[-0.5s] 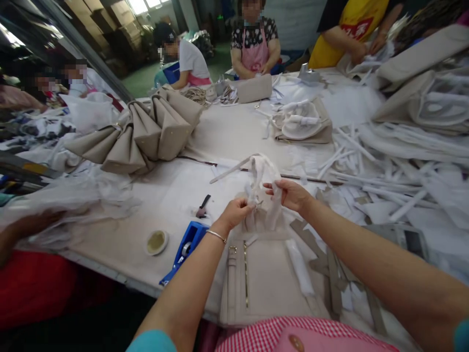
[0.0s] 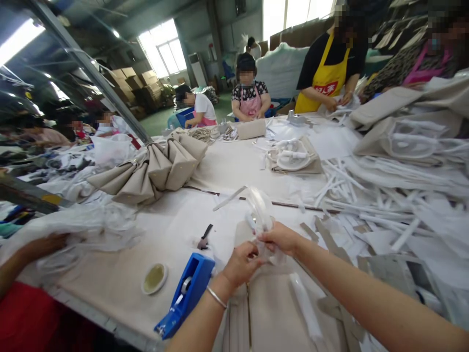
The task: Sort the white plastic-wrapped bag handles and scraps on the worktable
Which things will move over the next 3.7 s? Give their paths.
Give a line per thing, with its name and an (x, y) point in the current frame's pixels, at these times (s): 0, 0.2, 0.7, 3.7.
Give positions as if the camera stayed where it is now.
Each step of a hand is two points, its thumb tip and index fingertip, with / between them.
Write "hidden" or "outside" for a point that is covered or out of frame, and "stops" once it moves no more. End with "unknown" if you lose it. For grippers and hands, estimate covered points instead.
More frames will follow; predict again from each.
beige handbag with gold trim and wrapped strap: (275, 305) (273, 326) (276, 335) outside
left hand: (263, 259)/(259, 256) (245, 234)/(263, 236) (208, 172)/(215, 171) outside/(269, 314)
right hand: (257, 238)/(257, 239) (254, 260)/(257, 263) (264, 265)/(268, 271) (264, 282)/(256, 273)

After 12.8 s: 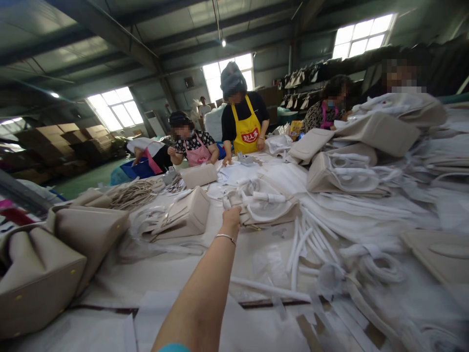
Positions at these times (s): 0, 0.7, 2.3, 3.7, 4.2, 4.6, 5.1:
beige handbag with white wrapped handles: (265, 204) hidden outside hidden hidden hidden hidden
left hand: (240, 206)/(238, 203) outside outside unknown

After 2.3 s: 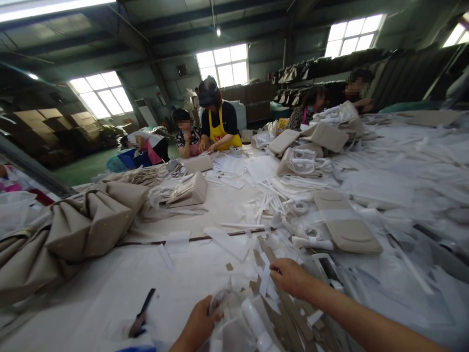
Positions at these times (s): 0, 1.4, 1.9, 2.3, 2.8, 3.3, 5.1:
beige handbag with white wrapped handles: (245, 330) (232, 329) (232, 329) (232, 329) outside outside outside
thin white foam tube: hidden (233, 267) (206, 314) outside (200, 310) (207, 300) (217, 294)
left hand: (219, 316)/(219, 313) (205, 301)/(201, 289) unknown

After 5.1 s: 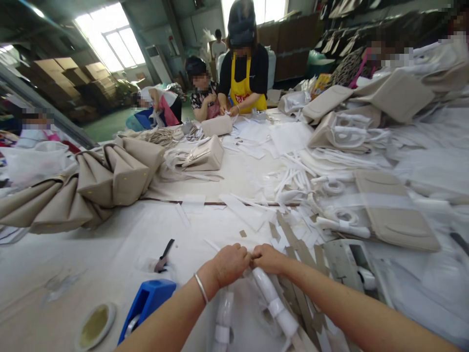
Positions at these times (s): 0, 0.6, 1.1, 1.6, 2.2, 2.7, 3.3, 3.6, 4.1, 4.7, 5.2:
beige handbag with white wrapped handles: (255, 318) (265, 333) (266, 338) (265, 339) (262, 336) (261, 331) (260, 330) (261, 330) (261, 328) (260, 326) (256, 317)
thin white foam tube: (231, 256) (225, 259) stops
right hand: (255, 263)/(257, 269) (300, 257)/(290, 252) (302, 249)/(299, 252) (302, 267)/(304, 265) (309, 273)/(305, 271) (311, 244)/(309, 244) (308, 255)/(307, 250) (306, 254)/(306, 254) (297, 236)/(298, 236) (299, 233)/(298, 236) (282, 219)/(282, 216)

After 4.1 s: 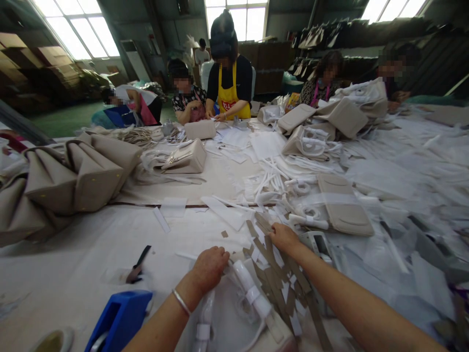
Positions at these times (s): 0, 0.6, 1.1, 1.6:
beige handbag with white wrapped handles: (240, 319) (240, 318) (237, 310) (236, 309)
right hand: (273, 234)/(274, 233) (275, 230)/(275, 233) (260, 219)/(260, 216) (269, 202)/(269, 205)

